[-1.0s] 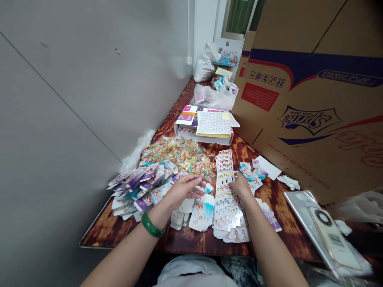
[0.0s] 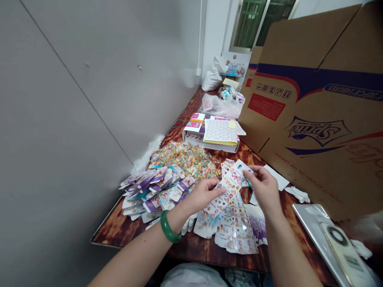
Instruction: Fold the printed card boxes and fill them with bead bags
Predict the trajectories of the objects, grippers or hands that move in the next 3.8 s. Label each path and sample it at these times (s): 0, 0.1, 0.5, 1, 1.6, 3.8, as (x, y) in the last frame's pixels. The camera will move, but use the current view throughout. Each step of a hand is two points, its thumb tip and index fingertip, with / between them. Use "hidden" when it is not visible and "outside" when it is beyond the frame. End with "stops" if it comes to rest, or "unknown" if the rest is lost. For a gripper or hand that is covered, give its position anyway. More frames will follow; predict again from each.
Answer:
nail sticker sheet: (229, 185) (222, 185) (223, 188) (222, 181) (242, 180) (229, 174)
right hand: (245, 171)/(247, 170) (236, 178)/(241, 167) (228, 181)/(229, 189) (222, 177)/(223, 181) (239, 180)/(240, 180) (230, 175)/(229, 174)

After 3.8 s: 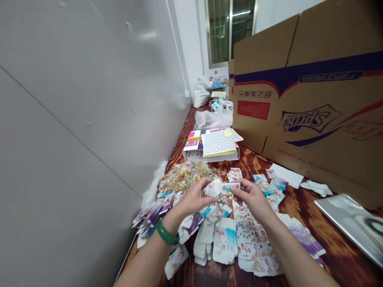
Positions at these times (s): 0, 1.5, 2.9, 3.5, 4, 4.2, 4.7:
blue and white card box: (213, 188) (225, 206) (224, 204) (252, 186) hidden hidden hidden
left hand: (218, 199)/(215, 185) (224, 203)/(226, 203) (225, 204)/(227, 199) (217, 196)/(220, 193) (213, 196)/(215, 196) (211, 197)/(214, 197) (236, 197)/(238, 202)
right hand: (231, 188)/(232, 186) (230, 202)/(236, 208) (225, 199)/(228, 200) (257, 182)/(256, 178) (238, 207)/(246, 194) (248, 204)/(249, 194) (245, 200)/(246, 190)

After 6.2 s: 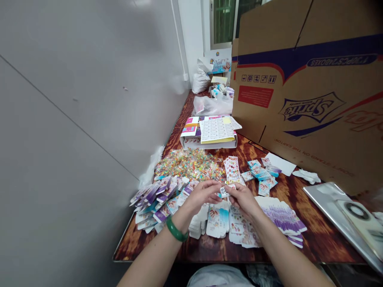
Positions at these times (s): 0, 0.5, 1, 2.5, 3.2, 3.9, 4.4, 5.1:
purple and white card box: hidden hidden hidden (212, 180) (214, 182) (217, 183) (221, 186) (218, 184)
nail sticker sheet: (226, 191) (252, 185) hidden (228, 177) (221, 181) hidden hidden hidden
small bag of colorful beads: hidden hidden (230, 187) (223, 178) hidden hidden hidden hidden
left hand: (219, 183)/(221, 184) (228, 182)/(230, 181) (229, 185)/(230, 185) (211, 190)/(207, 174) (209, 176)/(209, 175) (213, 179)/(215, 178) (222, 183)/(219, 182) (221, 183)/(221, 179)
right hand: (226, 185)/(228, 191) (249, 181)/(250, 184) unknown

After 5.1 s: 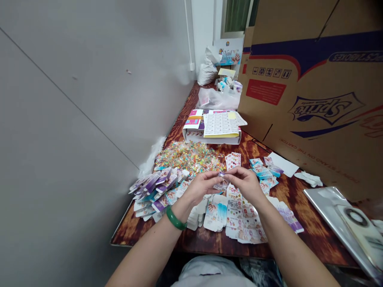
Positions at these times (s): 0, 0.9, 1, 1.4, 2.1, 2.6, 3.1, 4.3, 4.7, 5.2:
purple and white card box: (221, 179) (247, 176) (267, 166) (274, 189) stops
nail sticker sheet: hidden hidden hidden hidden (243, 188) (243, 184) (241, 182) (224, 188) (236, 187) (230, 179)
left hand: (223, 179)/(223, 175) (219, 172)/(224, 173) (217, 173)/(221, 173) (218, 177)/(221, 177) (235, 180)/(234, 179) (237, 177)/(237, 180) (233, 185)/(231, 187) (223, 181)/(222, 185) (201, 168)/(202, 164) (207, 167)/(207, 168)
right hand: (224, 176)/(226, 177) (249, 170)/(245, 168) (260, 167)/(258, 167) (231, 186)/(239, 178) (244, 176)/(250, 181) (245, 175)/(245, 171) (250, 169)/(251, 175) (221, 184)/(223, 185) (233, 185)/(237, 185) (229, 178)/(229, 177)

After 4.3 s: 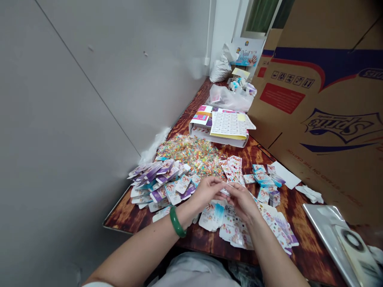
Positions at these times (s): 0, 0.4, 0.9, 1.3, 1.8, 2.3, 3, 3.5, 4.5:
nail sticker sheet: (226, 190) (238, 191) (233, 181) (226, 178) (240, 179) (240, 180) (233, 179) hidden hidden
small bag of colorful beads: hidden hidden (212, 170) (221, 177) hidden hidden hidden hidden hidden
left hand: (227, 183)/(225, 187) (203, 166)/(205, 162) (211, 166)/(210, 167) (220, 175)/(217, 175) (197, 185)/(203, 182) (203, 178)/(203, 176) (220, 174)/(224, 181) (225, 175)/(225, 183) (228, 184)/(226, 183)
right hand: (225, 185)/(226, 186) (236, 188)/(239, 189) (233, 180)/(232, 180) (222, 177)/(221, 176) (236, 177)/(237, 178) (237, 178)/(238, 177) (229, 179)/(230, 176) (226, 192)/(232, 200) (230, 185)/(229, 185)

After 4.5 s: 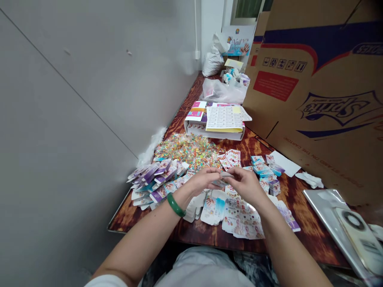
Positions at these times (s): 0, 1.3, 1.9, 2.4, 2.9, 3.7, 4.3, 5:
left hand: (225, 177)/(223, 177) (228, 177)/(230, 172) (229, 176)/(231, 172) (230, 177)/(232, 171) (230, 177)/(232, 173) (229, 176)/(232, 169) (230, 175)/(233, 168) (227, 181)/(231, 175)
right hand: (227, 178)/(226, 178) (229, 172)/(229, 172) (231, 176)/(229, 173) (231, 173)/(231, 174) (232, 173)/(231, 176) (233, 172)/(234, 174) (234, 171)/(234, 172) (233, 177)/(226, 174)

